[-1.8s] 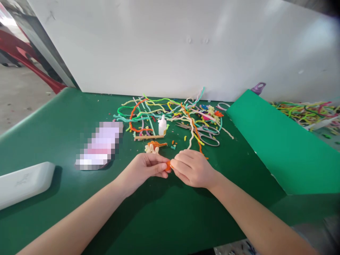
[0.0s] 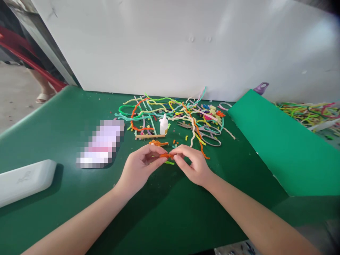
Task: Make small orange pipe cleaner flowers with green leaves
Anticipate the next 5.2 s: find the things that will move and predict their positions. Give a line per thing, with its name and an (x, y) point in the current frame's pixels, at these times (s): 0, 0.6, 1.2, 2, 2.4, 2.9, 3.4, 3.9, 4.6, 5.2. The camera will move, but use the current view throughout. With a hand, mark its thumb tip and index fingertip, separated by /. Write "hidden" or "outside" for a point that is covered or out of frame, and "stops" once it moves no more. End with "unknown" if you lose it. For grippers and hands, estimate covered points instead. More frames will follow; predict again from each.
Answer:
left hand: (166, 158)/(163, 155) (166, 161)/(168, 158) (169, 162)/(168, 161) (161, 162)/(167, 162) (169, 160)/(168, 158) (169, 162)/(168, 158) (167, 159)/(168, 159) (165, 156)/(165, 163) (166, 159)/(163, 170) (166, 157)/(162, 170)
right hand: (176, 157)/(170, 156) (174, 159)/(170, 160) (174, 160)/(173, 166) (170, 157)/(172, 166) (174, 159)/(171, 162) (173, 160)/(171, 164) (173, 160)/(171, 163) (174, 160)/(170, 162) (173, 163)/(169, 164) (171, 164)/(168, 164)

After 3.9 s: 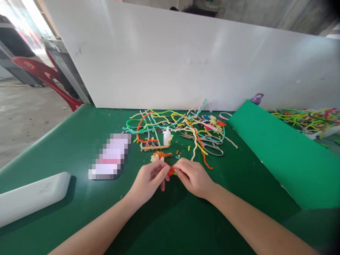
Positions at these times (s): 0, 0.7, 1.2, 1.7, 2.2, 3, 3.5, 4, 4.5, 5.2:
left hand: (169, 167)/(170, 174) (170, 169)/(168, 180) stops

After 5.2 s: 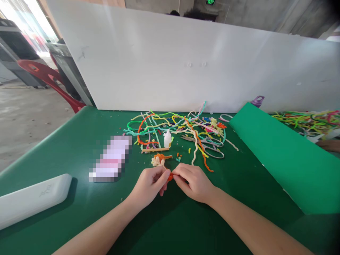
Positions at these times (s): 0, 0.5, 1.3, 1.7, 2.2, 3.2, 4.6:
right hand: (176, 177)/(173, 179) (176, 177)/(173, 179) (176, 175)/(174, 178) (177, 174)/(172, 171) (178, 175)/(175, 178) (177, 173)/(173, 173) (178, 176)/(177, 182)

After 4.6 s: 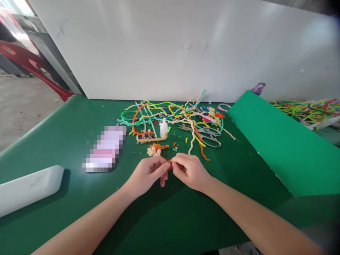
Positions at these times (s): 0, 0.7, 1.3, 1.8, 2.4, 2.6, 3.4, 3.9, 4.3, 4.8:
small orange pipe cleaner flower: (170, 165) (169, 163) (169, 164) (169, 164) (169, 165) (169, 165) (170, 164) (169, 163) (167, 159) (167, 158)
left hand: (170, 164)/(168, 173) (169, 165)/(166, 173) (168, 164)/(167, 172) (168, 164)/(167, 171) (168, 164)/(165, 172) (168, 165)/(166, 172) (169, 166)/(168, 171) (166, 164)/(166, 165) (166, 162)/(167, 155) (166, 164)/(168, 155)
right hand: (174, 164)/(173, 170) (173, 164)/(172, 170) (174, 165)/(172, 169) (174, 164)/(171, 170) (173, 165)/(171, 170) (174, 165)/(172, 171) (174, 165)/(173, 171) (172, 164)/(171, 169) (171, 166)/(170, 169) (175, 160)/(171, 156)

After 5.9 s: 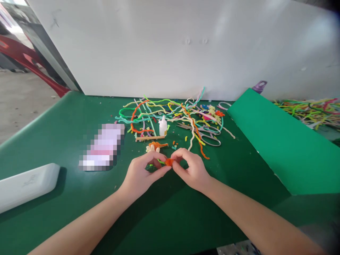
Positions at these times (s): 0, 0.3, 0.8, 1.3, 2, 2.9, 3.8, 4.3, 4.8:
small orange pipe cleaner flower: (169, 162) (169, 163) (170, 162) (167, 158) (161, 156) (167, 157) (169, 162) (170, 159) (167, 159)
left hand: (168, 167)/(165, 163) (168, 168)/(164, 166) (167, 168)/(167, 167) (163, 164)/(160, 164) (165, 165)/(157, 161) (162, 161)/(168, 151) (163, 163)/(167, 158) (164, 162)/(167, 158) (162, 160)/(164, 158)
right hand: (174, 162)/(172, 161) (174, 163)/(171, 162) (174, 162)/(172, 160) (173, 165)/(171, 163) (174, 166)/(163, 158) (173, 163)/(170, 156) (169, 170)/(168, 161) (170, 166)/(171, 157) (172, 167)/(170, 161)

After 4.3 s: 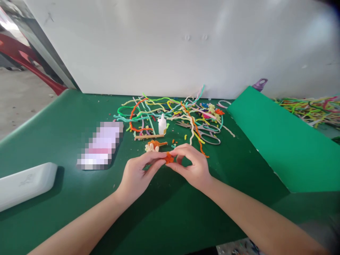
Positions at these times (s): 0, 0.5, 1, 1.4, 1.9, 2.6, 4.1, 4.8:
left hand: (163, 161)/(166, 157) (161, 158)/(163, 157) (161, 157)/(165, 157) (166, 168)/(167, 166) (165, 167)/(167, 167) (163, 165)/(164, 167) (159, 160)/(165, 162) (165, 163)/(165, 156)
right hand: (169, 165)/(170, 156) (171, 166)/(169, 160) (172, 163)/(169, 163) (174, 161)/(171, 164) (174, 165)/(171, 168) (174, 168)/(175, 168) (175, 164)/(171, 165) (175, 161)/(173, 164)

